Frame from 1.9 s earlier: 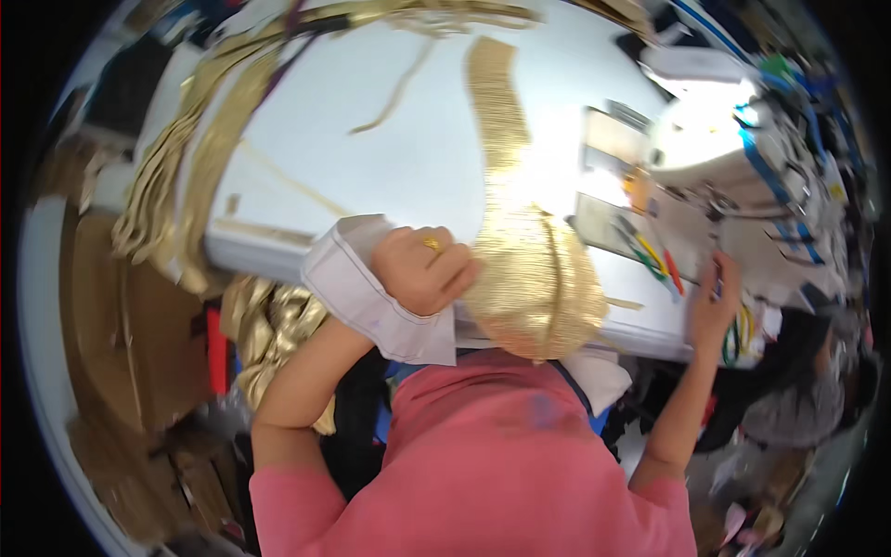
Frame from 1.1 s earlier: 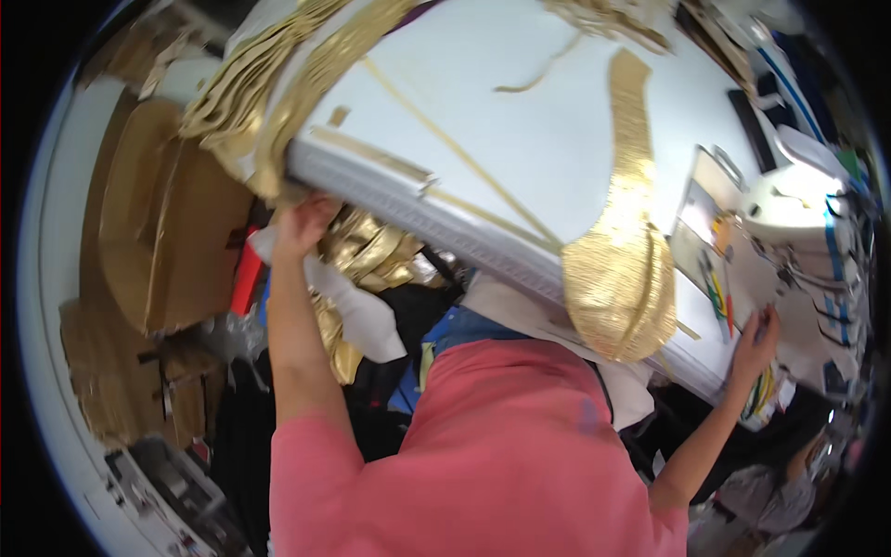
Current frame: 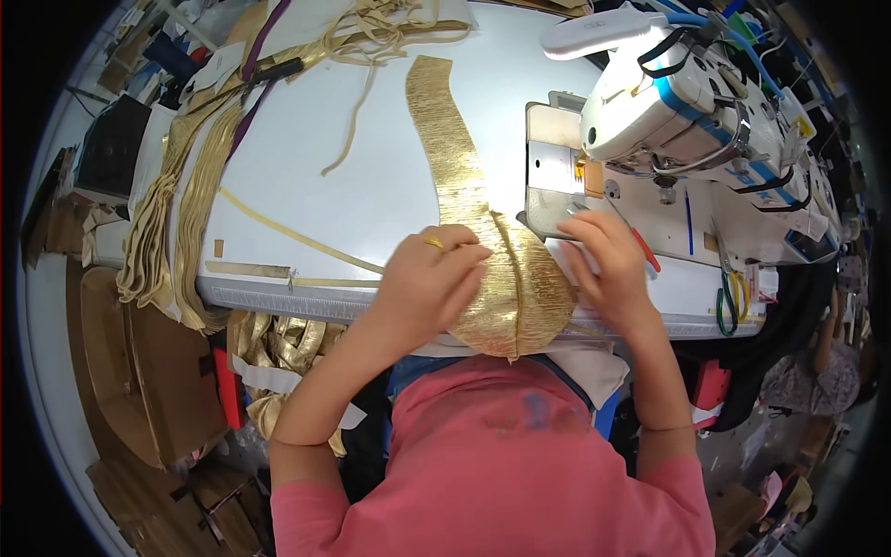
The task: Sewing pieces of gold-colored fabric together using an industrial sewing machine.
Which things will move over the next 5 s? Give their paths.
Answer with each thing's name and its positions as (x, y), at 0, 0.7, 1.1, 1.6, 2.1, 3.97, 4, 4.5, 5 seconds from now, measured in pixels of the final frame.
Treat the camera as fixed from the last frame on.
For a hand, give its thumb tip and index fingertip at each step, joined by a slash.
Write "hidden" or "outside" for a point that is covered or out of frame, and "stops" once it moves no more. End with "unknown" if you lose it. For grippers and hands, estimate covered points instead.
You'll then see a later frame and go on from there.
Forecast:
wide gold fabric panel: (484, 237) (492, 242) (484, 238) (483, 241) (555, 285) (594, 242) stops
narrow gold trim strip: (354, 123) (354, 123) (354, 123) (354, 123) (354, 123) (532, 216) (531, 219) (511, 232) (490, 265)
bunch of hand tools (red awl and green-yellow snips): (638, 242) (638, 242) (618, 235) (669, 217) (701, 219) stops
left hand: (479, 271)/(485, 251) (456, 234)/(489, 210) (443, 231)/(478, 203) (469, 227)/(480, 198) (535, 278)/(556, 242) (516, 206)/(524, 206) (518, 210)/(525, 211) (450, 154)/(466, 144) (460, 158)/(481, 144)
right hand: (571, 243)/(567, 225) (509, 218)/(519, 212) (628, 238)/(637, 213) (672, 235)/(678, 212) (557, 300)/(565, 241) (531, 240)/(530, 208) (530, 247)/(524, 222) (569, 303)/(558, 286) (530, 366)/(531, 357)

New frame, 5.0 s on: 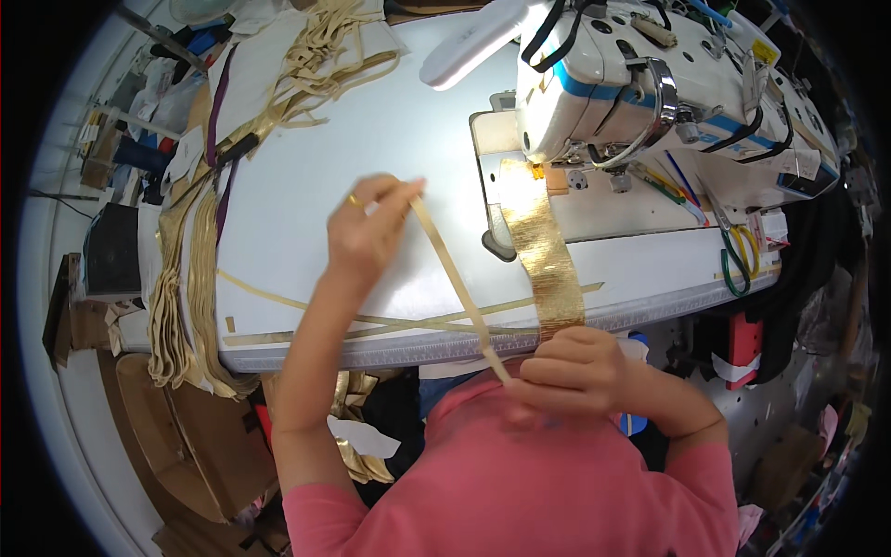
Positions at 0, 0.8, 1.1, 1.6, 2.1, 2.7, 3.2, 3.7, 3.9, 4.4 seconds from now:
wide gold fabric panel: (551, 272) (551, 272) (536, 261) (517, 266) (513, 258) (512, 263) stops
narrow gold trim strip: (464, 292) (533, 245) (547, 274) (523, 254) (521, 252) (524, 261) stops
left hand: (408, 197)/(420, 181) (528, 287)/(544, 270) (516, 217)/(519, 191) (493, 244)/(489, 236) (495, 210)/(495, 197) (493, 228)/(512, 207) (490, 225)/(510, 201) (490, 225)/(512, 202) (488, 225)/(511, 202) (498, 245)/(510, 209)
right hand: (522, 382)/(517, 375) (545, 307)/(544, 280) (550, 268)/(543, 252) (535, 245)/(522, 221) (534, 247)/(521, 225) (540, 261)/(526, 244) (537, 246)/(523, 228) (535, 249)/(522, 228) (532, 246)/(522, 229) (531, 247)/(526, 239)

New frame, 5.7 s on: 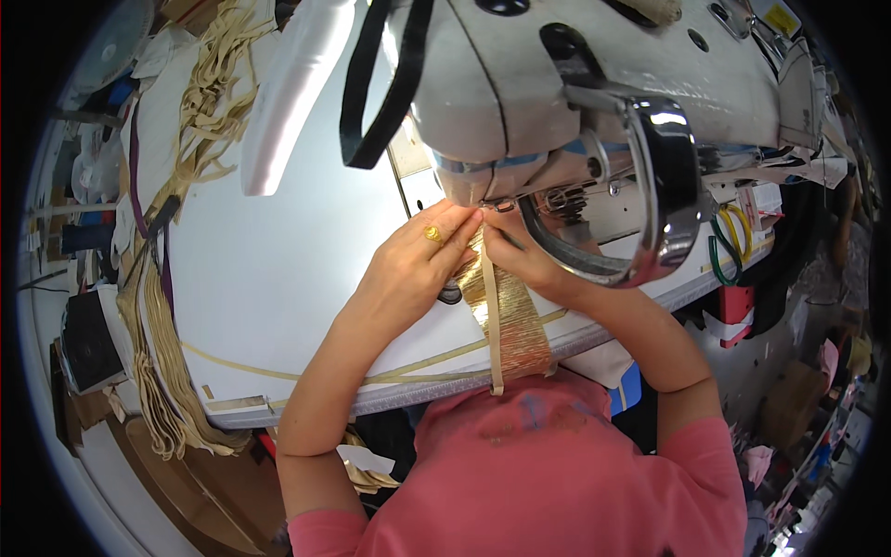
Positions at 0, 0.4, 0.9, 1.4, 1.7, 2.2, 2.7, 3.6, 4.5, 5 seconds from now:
wide gold fabric panel: (504, 306) (507, 307) (507, 309) (508, 304) (510, 309) (492, 283) (491, 285) (493, 284) (491, 302) (483, 303)
narrow gold trim strip: (491, 302) (491, 300) (490, 302) (489, 300) (494, 310) (513, 278) (509, 273) (562, 276) (530, 280) (543, 269)
left hand: (469, 259)/(478, 216) (460, 253)/(478, 211) (465, 254)/(476, 213) (463, 252)/(474, 216) (464, 254)/(476, 220) (470, 243)/(471, 210) (467, 245)/(473, 209) (465, 331)/(486, 305) (465, 270)/(478, 232) (473, 270)/(480, 230)
right hand: (501, 247)/(499, 244) (502, 247)/(498, 242) (501, 246)/(495, 238) (501, 243)/(496, 234) (492, 240)/(486, 234) (527, 209)/(527, 191) (524, 228)/(512, 213) (529, 302)/(522, 274) (535, 264)/(536, 257) (539, 225)/(525, 206)

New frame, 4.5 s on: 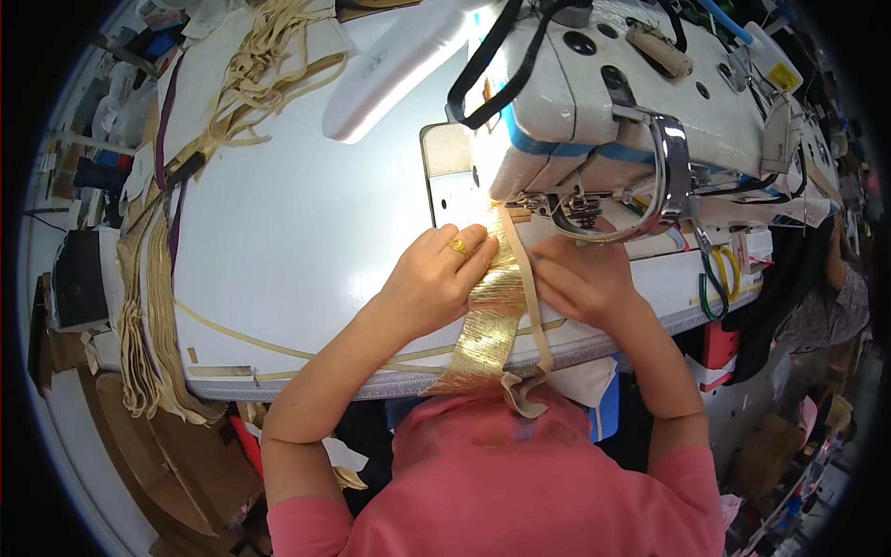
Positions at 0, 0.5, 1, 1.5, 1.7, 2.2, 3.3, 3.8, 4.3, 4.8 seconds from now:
wide gold fabric panel: (493, 306) (485, 306) (501, 304) (497, 306) (504, 307) (503, 307) (505, 301) (501, 300) (503, 281) (506, 302)
narrow gold trim strip: (530, 292) (544, 285) (527, 298) (518, 302) (528, 295) (526, 298) (541, 298) (524, 300) (554, 293) (544, 296)
left hand: (472, 274)/(491, 239) (480, 276)/(493, 238) (477, 282)/(493, 238) (474, 277)/(492, 228) (481, 276)/(501, 249) (479, 270)/(496, 247) (481, 273)/(496, 252) (480, 276)/(497, 253) (482, 316)/(499, 295) (479, 289)/(499, 266)
right hand: (537, 279)/(540, 271) (544, 244)/(535, 224) (528, 265)/(512, 247) (518, 267)/(502, 245) (526, 266)/(513, 246) (530, 269)/(510, 252) (542, 262)/(526, 250) (526, 277)/(512, 258) (517, 283)/(523, 248) (520, 285)/(515, 261)

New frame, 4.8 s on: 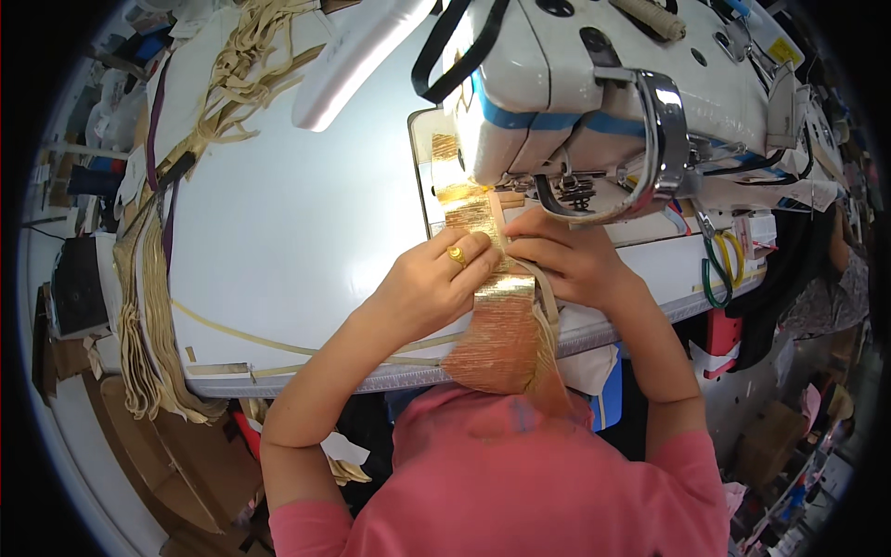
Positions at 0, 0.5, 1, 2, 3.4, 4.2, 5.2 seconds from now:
wide gold fabric panel: (501, 290) (498, 286) (499, 288) (502, 287) (481, 296) (481, 291) (483, 269)
narrow gold trim strip: (540, 283) (558, 270) (538, 280) (534, 283) (517, 315) (513, 329) (515, 300)
left hand: (473, 276)/(493, 252) (477, 284)/(485, 240) (475, 283)/(486, 238) (470, 303)/(489, 277) (458, 294)/(486, 260) (457, 296)/(494, 258) (466, 353)/(488, 328)
right hand: (516, 271)/(510, 247) (536, 241)/(531, 224) (526, 267)/(516, 257) (521, 272)/(514, 257) (513, 307)/(512, 294) (514, 314)/(513, 305) (525, 435)/(520, 389)

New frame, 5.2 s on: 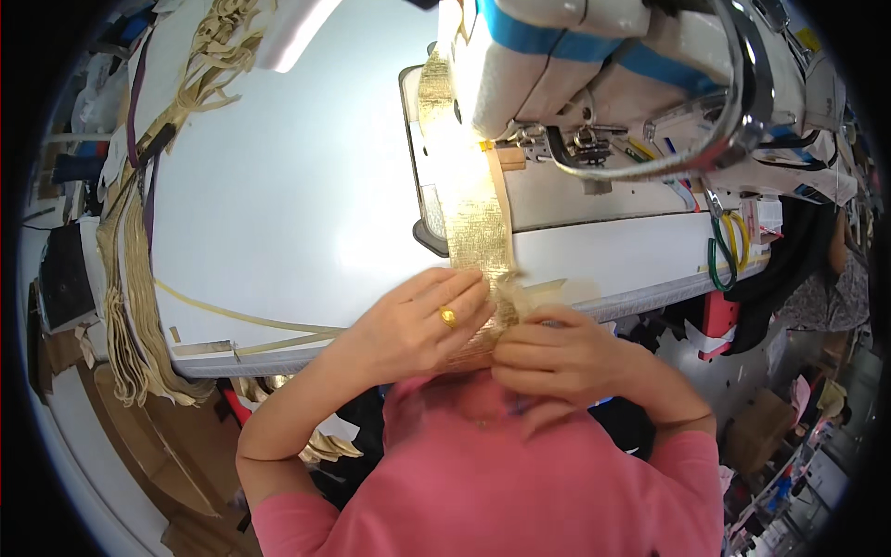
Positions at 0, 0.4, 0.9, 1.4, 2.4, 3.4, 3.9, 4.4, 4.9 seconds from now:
wide gold fabric panel: (477, 237) (476, 243) (484, 249) (481, 235) (477, 243) (482, 246) (483, 242) (480, 229) (474, 255)
narrow gold trim strip: (511, 272) (514, 237) (503, 254) (509, 250) (509, 245) (515, 259) (518, 260) (508, 242) (497, 250)
left hand: (458, 327)/(482, 301) (475, 306)/(499, 280) (457, 308)/(475, 292) (483, 292)/(480, 281) (498, 338)/(507, 343) (485, 322)/(491, 306) (486, 319)/(495, 310) (475, 312)/(488, 291) (461, 249)/(473, 216)
right hand: (520, 415)/(516, 368) (527, 335)/(531, 318) (530, 304)/(527, 288) (518, 287)/(518, 248) (518, 279)/(503, 257) (533, 297)/(526, 285) (537, 307)/(527, 293) (524, 309)/(519, 297) (516, 324)/(508, 304)

